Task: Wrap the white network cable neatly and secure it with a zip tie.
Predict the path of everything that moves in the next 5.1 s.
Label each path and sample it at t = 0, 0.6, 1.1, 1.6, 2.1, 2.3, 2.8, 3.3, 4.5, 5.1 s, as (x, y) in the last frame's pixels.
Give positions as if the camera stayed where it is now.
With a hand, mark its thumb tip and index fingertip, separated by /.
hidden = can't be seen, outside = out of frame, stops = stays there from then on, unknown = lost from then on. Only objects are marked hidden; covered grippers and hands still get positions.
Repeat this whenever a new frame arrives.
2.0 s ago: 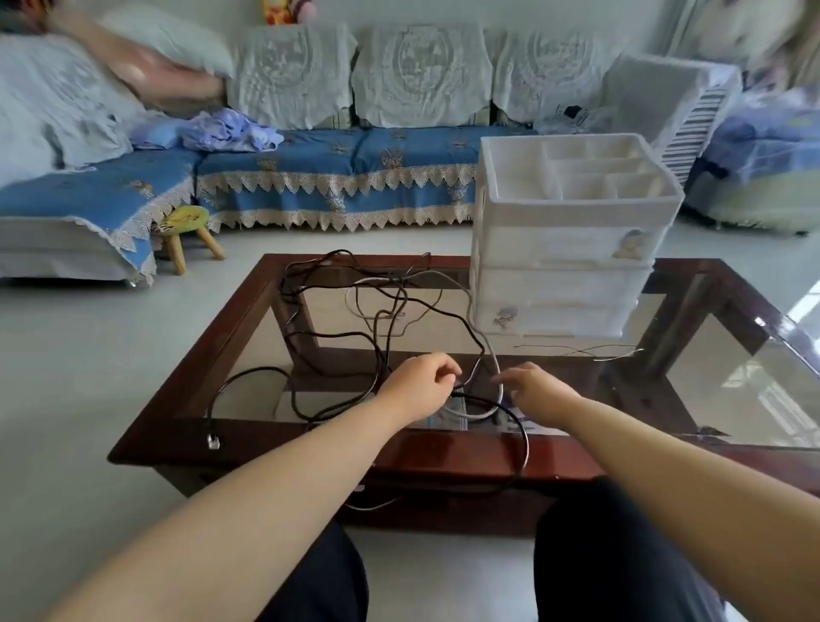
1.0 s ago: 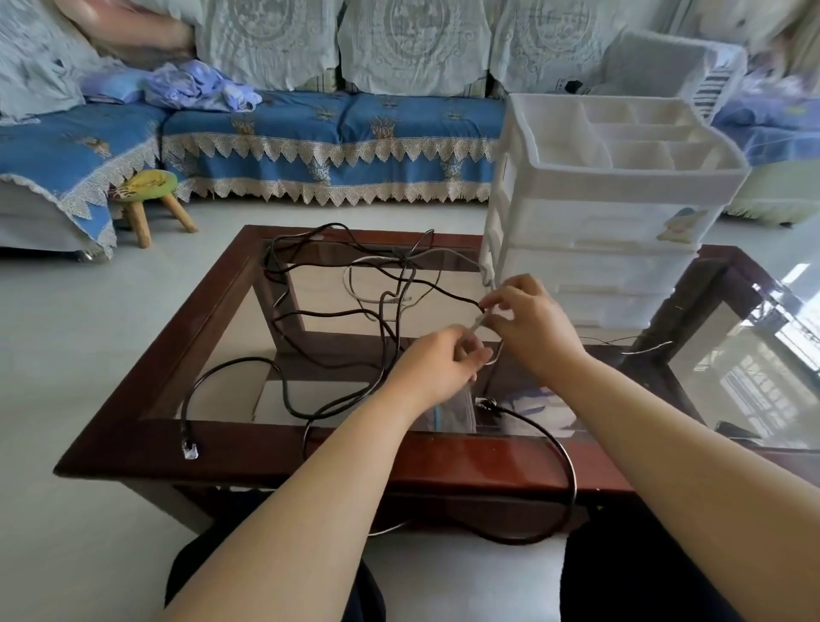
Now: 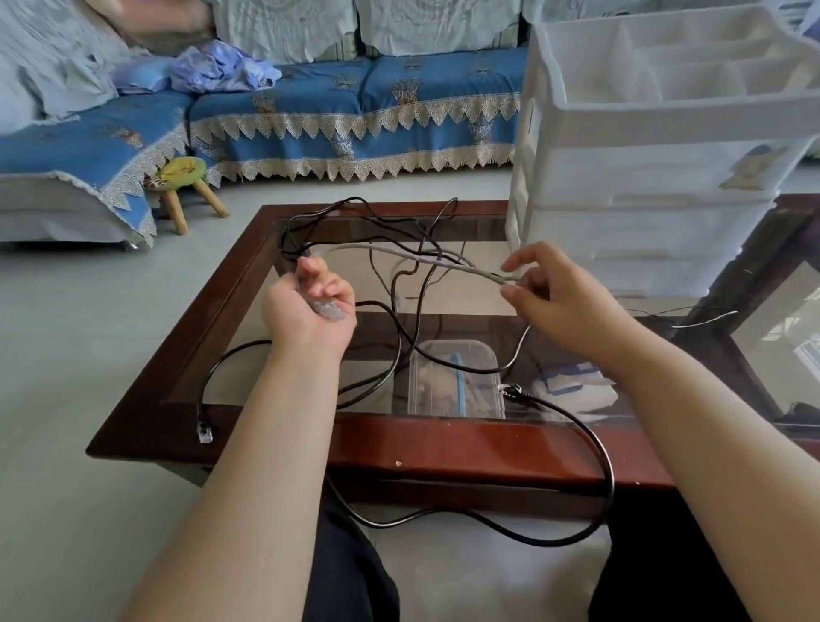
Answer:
white network cable: (416, 257) (443, 315) (485, 334) (482, 315) (480, 298) (467, 292) (449, 297) (468, 359) (491, 324) (456, 303)
left hand: (311, 268)/(313, 254) (432, 275)/(441, 313) (472, 293)/(467, 331) (444, 256)/(451, 300) (440, 256)/(462, 279) (425, 248)/(437, 270) (406, 240)/(435, 269) (489, 292)/(495, 333) (460, 263)/(461, 295) (403, 258)/(408, 276)
right hand: (501, 285)/(503, 276) (441, 335)/(444, 340) (469, 305)/(501, 300) (534, 259)/(568, 284) (556, 275)/(551, 284) (512, 313)/(517, 314) (469, 368)/(467, 349) (477, 331)/(497, 303) (524, 275)/(507, 277) (477, 329)/(479, 294)

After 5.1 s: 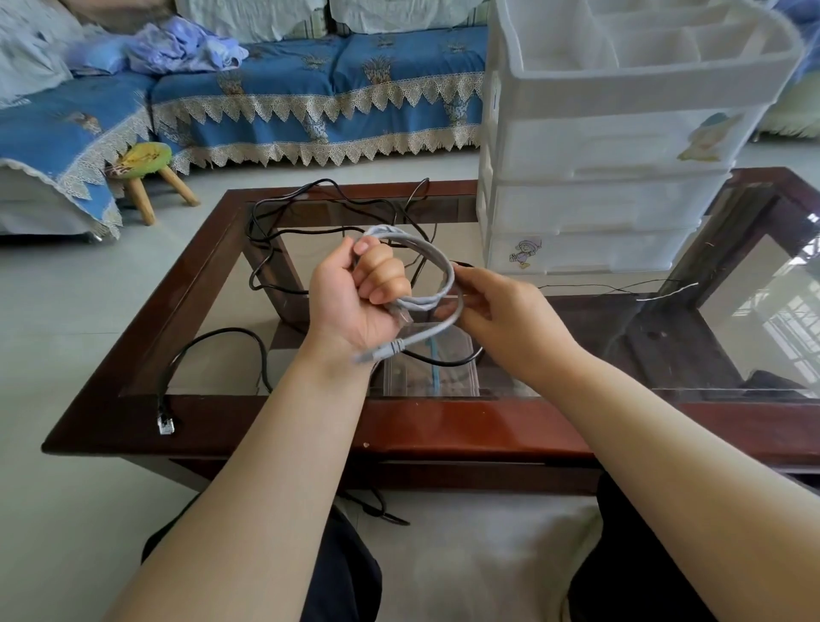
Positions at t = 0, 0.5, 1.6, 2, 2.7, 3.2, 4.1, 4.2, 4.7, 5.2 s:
white network cable: (413, 280) (405, 280) (475, 359) (477, 356) (488, 353) (510, 323) (530, 335) (530, 330) (539, 330) (545, 344)
white twist tie: (668, 294) (668, 294) (668, 294) (668, 294) (668, 294) (668, 294) (668, 294) (668, 294) (638, 295) (600, 296)
left hand: (361, 236)/(363, 253) (363, 234)/(388, 259) (453, 277)/(471, 316) (442, 251)/(470, 305) (467, 278)/(489, 291) (485, 274)/(512, 309) (514, 289)/(501, 311) (515, 283)/(502, 308) (516, 279)/(512, 308) (526, 288)/(524, 324)
right hand: (438, 306)/(439, 271) (415, 325)/(434, 300) (443, 319)/(457, 278) (437, 313)/(447, 300) (455, 303)/(469, 305) (498, 261)/(511, 270) (521, 265)/(523, 291) (548, 253)/(542, 278) (665, 319)/(664, 300) (583, 257)/(577, 256)

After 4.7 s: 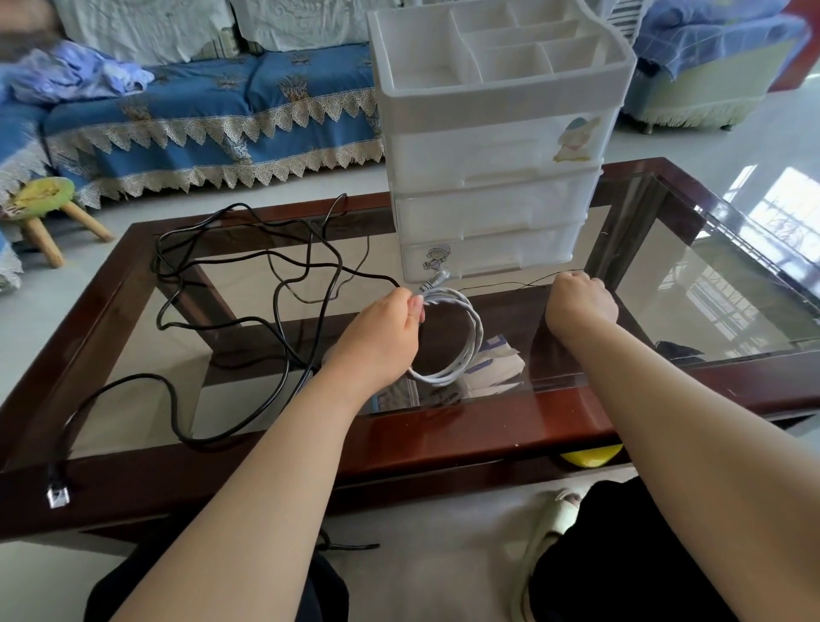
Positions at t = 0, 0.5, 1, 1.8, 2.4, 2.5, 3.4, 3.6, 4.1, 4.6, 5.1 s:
white network cable: (443, 336) (451, 349) (451, 382) (429, 318) (417, 389) (398, 386) (416, 437) (424, 432) (414, 331) (409, 383) (416, 356)
white twist tie: (529, 292) (490, 297) (435, 342) (375, 273) (404, 304) (399, 299) (423, 352) (427, 357) (423, 348) (418, 339) (418, 333)
left hand: (415, 289)/(416, 317) (426, 297)/(430, 332) (437, 310)/(444, 344) (391, 272)/(403, 292) (420, 314)/(422, 363) (419, 311)/(415, 362) (439, 366)/(431, 404) (445, 383)/(439, 399) (417, 333)/(399, 328) (435, 358)/(418, 353) (431, 339)/(410, 327)
right hand: (567, 308)/(566, 290) (473, 261)/(467, 261) (410, 280)/(411, 286) (411, 305)/(405, 315) (406, 306)/(413, 312) (401, 308)/(411, 306) (419, 352)/(434, 361) (417, 357)/(438, 364) (422, 312)/(439, 336) (413, 338)/(419, 335) (408, 313)/(441, 339)

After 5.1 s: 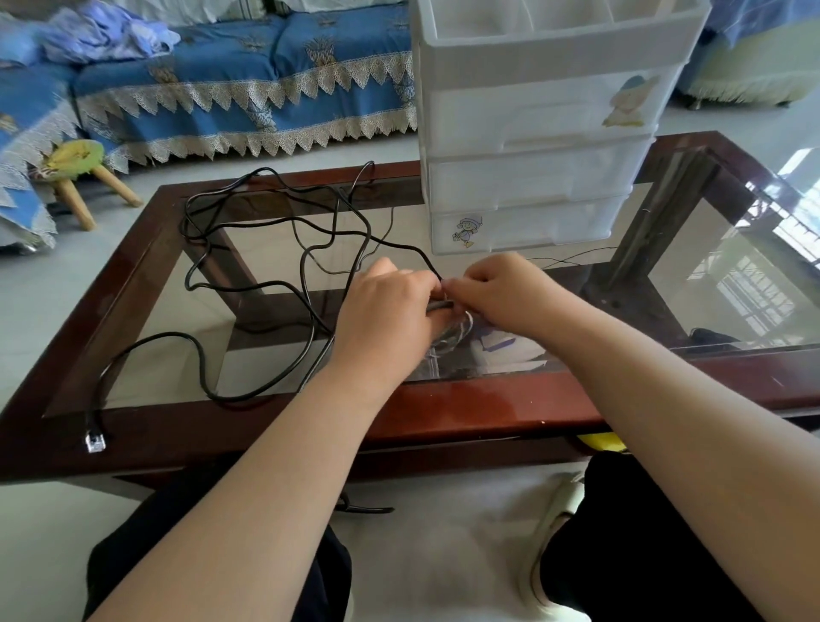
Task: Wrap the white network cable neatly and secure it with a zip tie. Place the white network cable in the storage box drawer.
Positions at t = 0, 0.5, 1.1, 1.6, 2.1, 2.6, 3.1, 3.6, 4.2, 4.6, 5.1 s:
white network cable: (446, 326) (447, 330) (456, 323) (460, 300) (455, 278) (447, 256) (462, 237) (479, 235) (522, 221) (533, 207) (533, 207)
white twist tie: (452, 300) (453, 294) (463, 290) (459, 261) (455, 250) (439, 228) (436, 219) hidden hidden hidden hidden
translucent plastic drawer with grey sticker: (525, 226) (525, 226) (525, 226) (525, 226) (524, 226) (524, 235) (542, 256) (542, 256) (542, 256) (551, 261) (542, 223)
left hand: (462, 309)/(440, 296) (457, 302)/(448, 291) (453, 301)/(439, 282) (442, 267)/(435, 259) (436, 252)/(433, 247) (422, 232)/(417, 226) (419, 224)/(423, 232) (428, 228)/(449, 256) (466, 233)/(454, 235) (491, 121)/(479, 45) (502, 96)/(485, 30)
right hand: (439, 281)/(473, 309) (440, 276)/(439, 270) (440, 302)/(449, 287) (444, 260)/(458, 255) (520, 202)/(522, 228) (547, 181)/(565, 205) (521, 239)/(526, 212) (497, 257)/(493, 248) (524, 235)/(538, 233) (518, 259)/(539, 288) (507, 245)/(514, 249)

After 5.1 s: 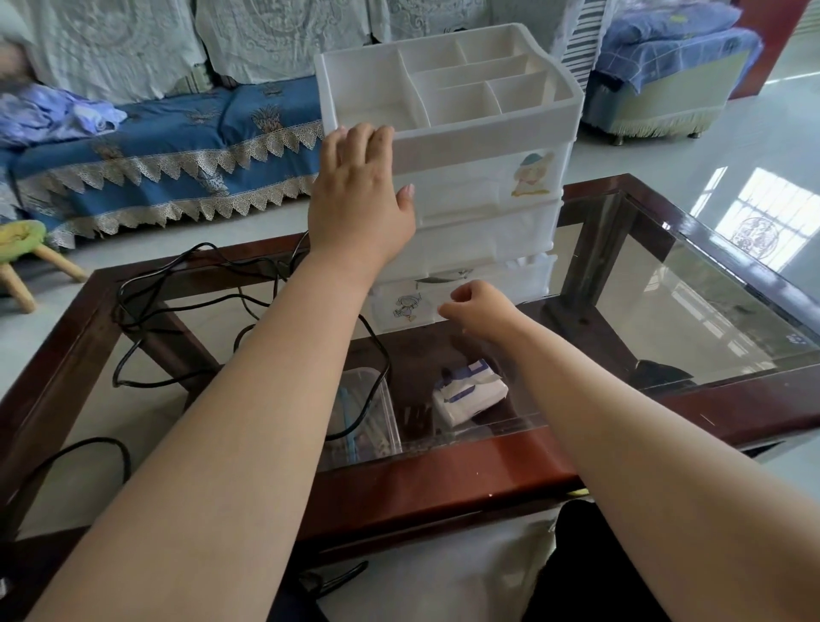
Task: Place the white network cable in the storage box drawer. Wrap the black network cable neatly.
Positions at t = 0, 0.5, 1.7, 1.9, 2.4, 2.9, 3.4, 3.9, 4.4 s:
translucent plastic drawer with grey sticker: (461, 294) (455, 287) (430, 315) stops
black network cable: (205, 333) (205, 333) (184, 472) (159, 476) (249, 462) (231, 430) (166, 385) (174, 387) (187, 375)
left hand: (405, 182)/(381, 126) (371, 213)/(362, 141) (262, 498)/(238, 536) (185, 431)/(197, 462) (278, 458)/(288, 482) (246, 415)/(272, 441) (45, 409)/(96, 433) (41, 413)/(43, 379) (58, 376)/(102, 333)
right hand: (439, 309)/(447, 311) (431, 309)/(426, 312) (266, 573)/(303, 542) (252, 588)/(266, 565) (332, 324)/(333, 332) (266, 367)/(292, 343) (349, 308)/(367, 312) (321, 342)/(327, 341) (343, 345)/(349, 350)

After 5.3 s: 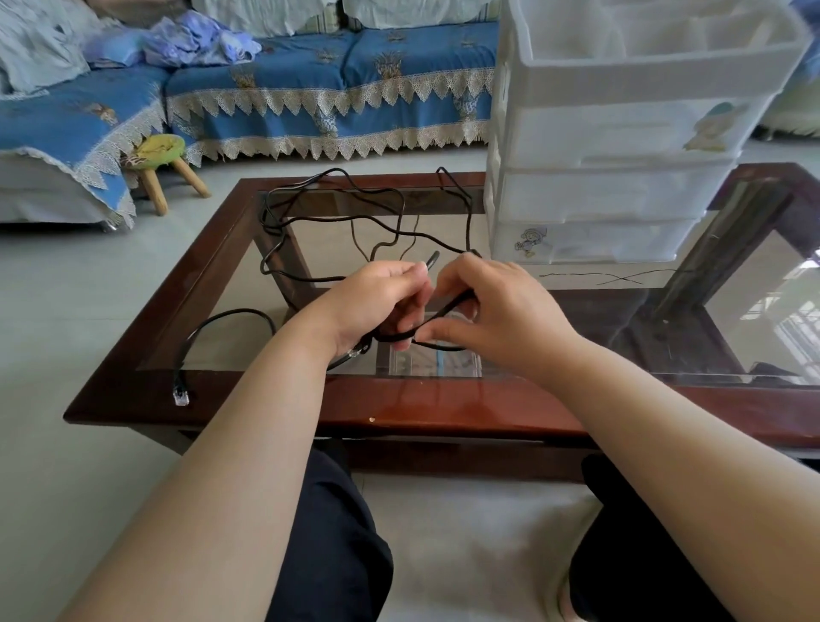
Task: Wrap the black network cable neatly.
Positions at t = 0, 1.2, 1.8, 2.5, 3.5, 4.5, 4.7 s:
black network cable: (410, 308) (430, 316) (367, 259) (357, 262) (439, 325) (443, 302) (440, 304)
left hand: (426, 265)/(424, 304) (434, 271)/(436, 308) (296, 216)/(287, 240) (315, 214)/(318, 251) (439, 278)/(429, 313) (419, 239)/(417, 281) (410, 236)/(419, 283)
right hand: (413, 331)/(438, 298) (464, 252)/(481, 284) (457, 270)/(460, 254) (405, 317)/(421, 315) (430, 287)/(457, 272) (453, 234)/(460, 278) (456, 233)/(459, 282)

